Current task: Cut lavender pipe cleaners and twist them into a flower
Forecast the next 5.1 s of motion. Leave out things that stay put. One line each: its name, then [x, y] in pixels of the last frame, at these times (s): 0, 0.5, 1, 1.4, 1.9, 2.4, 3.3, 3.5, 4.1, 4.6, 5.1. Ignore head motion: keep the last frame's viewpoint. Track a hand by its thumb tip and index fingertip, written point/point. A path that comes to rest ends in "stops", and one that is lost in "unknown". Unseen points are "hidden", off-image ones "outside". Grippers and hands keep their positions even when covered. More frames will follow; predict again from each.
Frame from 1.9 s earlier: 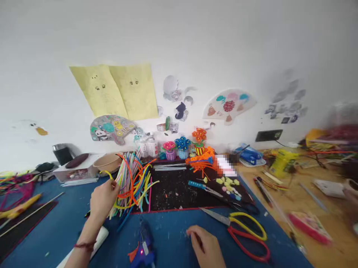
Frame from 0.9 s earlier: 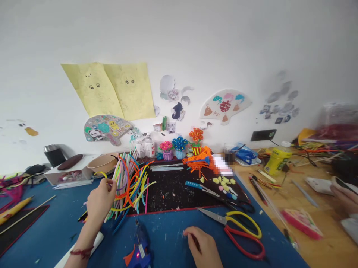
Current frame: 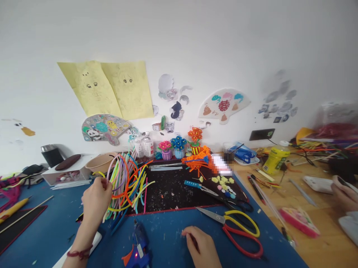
bunch of lavender pipe cleaners: hidden [89, 161] [173, 183] [180, 192] [181, 213] [181, 210] [182, 210] [181, 212] [181, 213] [183, 210] [184, 213]
lavender pipe cleaner: hidden hidden hidden hidden hidden hidden [113, 162] [110, 157] [79, 140] [180, 212] hidden
left hand: [110, 182]/[107, 183] [96, 167]/[98, 169] [171, 190]/[169, 198] [182, 218]/[187, 226] [118, 191]/[124, 188] [120, 183]/[121, 184] [118, 170]/[116, 173] [113, 164]/[112, 165] [100, 153]/[102, 155] [184, 205]/[184, 215] [124, 181]/[126, 180]
right hand: [186, 231]/[182, 238] [187, 231]/[181, 240] [180, 199]/[174, 193] [179, 197]/[177, 204] [177, 206]/[174, 208] [177, 207]/[174, 211] [178, 206]/[175, 208] [177, 206]/[174, 207] [177, 205]/[174, 207] [183, 198]/[178, 202] [180, 205]/[184, 216]

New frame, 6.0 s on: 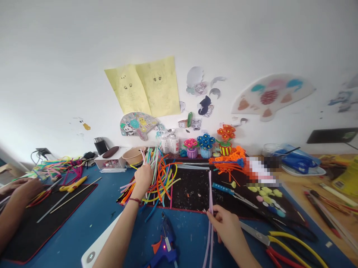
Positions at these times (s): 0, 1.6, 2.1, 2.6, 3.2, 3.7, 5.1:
lavender pipe cleaner: hidden hidden [127, 148] [201, 215] hidden hidden hidden
left hand: [149, 169]/[148, 170] [154, 164]/[153, 167] [132, 147]/[136, 148] [211, 201]/[212, 200] [191, 193]/[197, 197] [155, 168]/[156, 166] [150, 159]/[150, 158]
right hand: [207, 212]/[207, 217] [208, 213]/[207, 219] [207, 212]/[209, 221] [212, 204]/[208, 209] [211, 205]/[207, 214] [209, 205]/[207, 214] [206, 208]/[203, 214]

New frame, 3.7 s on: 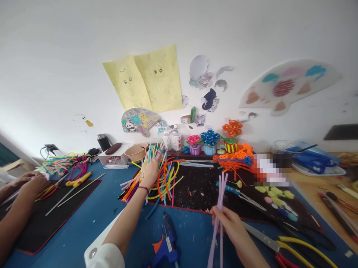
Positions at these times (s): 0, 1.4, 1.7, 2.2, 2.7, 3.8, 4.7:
bunch of lavender pipe cleaners: [219, 216] [215, 216] [215, 216] [223, 219] [236, 216] [217, 199] [212, 202]
pair of lavender pipe cleaners: hidden [150, 156] [143, 151] [126, 124] hidden hidden hidden
left hand: [157, 166]/[157, 163] [151, 156]/[151, 156] [146, 147]/[150, 148] [142, 131]/[147, 133] [239, 222]/[241, 215] [155, 158]/[156, 158] [158, 156]/[154, 161]
right hand: [213, 206]/[210, 215] [209, 208]/[206, 215] [208, 209]/[206, 216] [217, 200]/[210, 206] unknown

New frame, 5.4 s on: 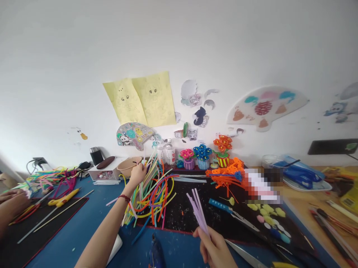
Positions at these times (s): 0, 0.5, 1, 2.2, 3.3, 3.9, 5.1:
bunch of lavender pipe cleaners: [202, 222] [203, 224] [209, 228] [212, 239] [207, 230] [209, 231] [226, 231]
lavender pipe cleaner: hidden [143, 161] [131, 144] hidden hidden hidden hidden
left hand: [145, 168]/[145, 171] [147, 161]/[146, 167] [136, 142]/[139, 142] [195, 204]/[195, 215] [137, 183]/[137, 184] [140, 183]/[139, 186] [225, 262]/outside
right hand: [199, 226]/[195, 240] [198, 226]/[194, 238] [203, 222]/[196, 231] [203, 227]/[201, 240] [199, 231]/[198, 242] [200, 231]/[199, 240] [222, 217]/[217, 229]

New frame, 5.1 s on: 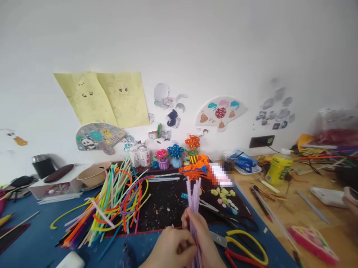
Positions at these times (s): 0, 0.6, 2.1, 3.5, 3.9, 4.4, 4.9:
bunch of lavender pipe cleaners: [195, 220] [191, 220] [194, 235] [195, 238] [190, 238] [192, 236] [196, 218]
left hand: [194, 248]/[194, 256] [104, 193]/[107, 192] [193, 233]/[187, 257] [196, 237]/[199, 264] [185, 240]/[186, 250] [145, 205]/[141, 211] [107, 189]/[105, 197]
right hand: [191, 207]/[187, 220] [182, 219]/[180, 233] [193, 207]/[184, 214] [195, 215]/[191, 199] [195, 217]/[190, 196] [192, 215]/[189, 196] [187, 209]/[180, 220]

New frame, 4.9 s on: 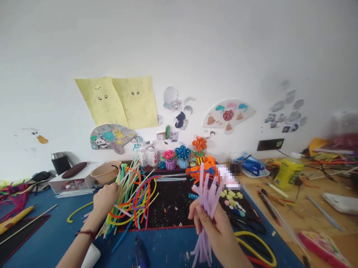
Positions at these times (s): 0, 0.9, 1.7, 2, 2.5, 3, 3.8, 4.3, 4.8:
bunch of lavender pipe cleaners: [206, 214] [191, 224] [183, 237] [190, 242] [184, 249] [185, 242] [192, 224] stops
lavender pipe cleaner: hidden hidden hidden hidden [174, 235] [142, 211] hidden hidden hidden
light green pipe cleaners: hidden hidden [126, 190] [126, 190] [126, 190] [126, 190] [126, 190] [127, 187] [122, 176]
left hand: [119, 186]/[117, 193] [117, 192]/[116, 197] [182, 246]/[185, 234] outside/[188, 253] [168, 255]/[170, 263] [139, 216]/[136, 228] [127, 177]/[127, 178] [124, 167]/[122, 169] [122, 144]/[122, 149]
right hand: [198, 206]/[191, 216] [195, 197]/[183, 189] [186, 236]/[183, 210] [184, 236]/[186, 208] [178, 239]/[177, 215] [180, 231]/[182, 216] [186, 231]/[184, 221] unknown

